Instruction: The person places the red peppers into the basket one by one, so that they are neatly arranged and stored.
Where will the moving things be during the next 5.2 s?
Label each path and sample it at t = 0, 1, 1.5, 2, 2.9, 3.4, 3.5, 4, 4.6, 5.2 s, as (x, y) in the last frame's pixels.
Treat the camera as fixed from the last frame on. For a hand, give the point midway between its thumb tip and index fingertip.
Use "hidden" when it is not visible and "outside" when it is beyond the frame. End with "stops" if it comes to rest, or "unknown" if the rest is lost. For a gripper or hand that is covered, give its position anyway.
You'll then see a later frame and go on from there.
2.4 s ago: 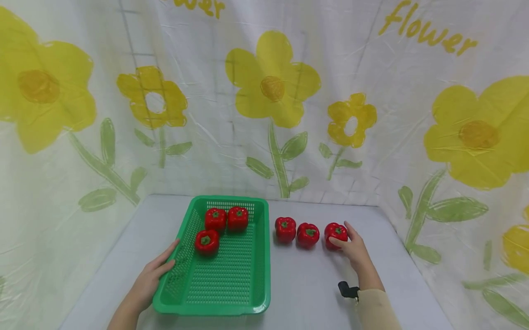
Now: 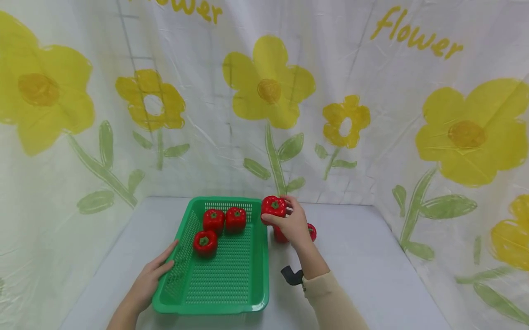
red bell pepper: (274, 209) (235, 221) (232, 230) (229, 236) stops
right hand: (269, 205) (230, 219) (225, 229) (224, 235) (229, 229) (243, 216) (247, 214) (273, 212) (299, 223) (309, 224)

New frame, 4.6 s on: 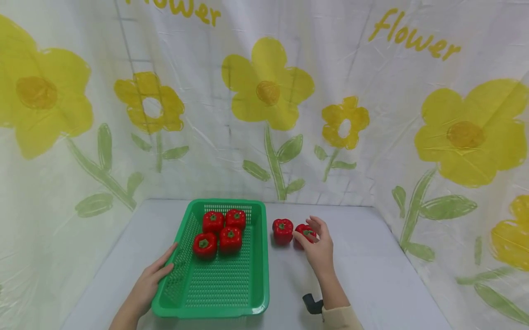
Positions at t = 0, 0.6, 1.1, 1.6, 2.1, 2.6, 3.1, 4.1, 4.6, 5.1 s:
red bell pepper: (304, 236) (304, 236) (304, 236) (305, 237) (308, 234) (306, 225) (299, 221) (254, 234) (231, 240) (212, 247)
right hand: (299, 224) (309, 226) (305, 230) (303, 233) (307, 229) (305, 221) (297, 218) (249, 230) (226, 236) (206, 246)

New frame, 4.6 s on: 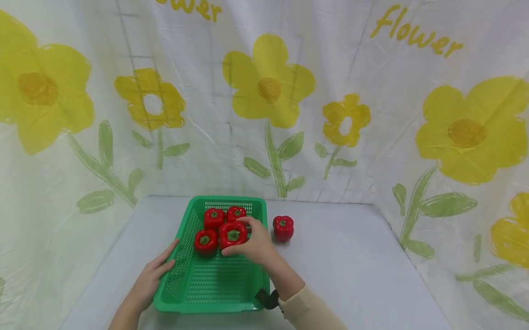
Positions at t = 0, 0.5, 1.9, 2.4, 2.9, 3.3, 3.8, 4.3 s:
red bell pepper: (232, 237) (213, 244) (196, 266) stops
right hand: (227, 233) (207, 243) (191, 262) (191, 263) (200, 249) (227, 228) (269, 212) (288, 215)

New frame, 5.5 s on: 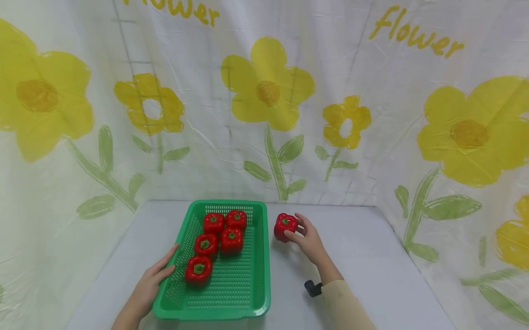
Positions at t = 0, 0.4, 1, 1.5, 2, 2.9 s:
red bell pepper: (286, 227) (280, 216) (245, 224) (230, 237) (231, 247) (228, 264)
right hand: (286, 222) (279, 213) (244, 219) (229, 231) (231, 243) (226, 264)

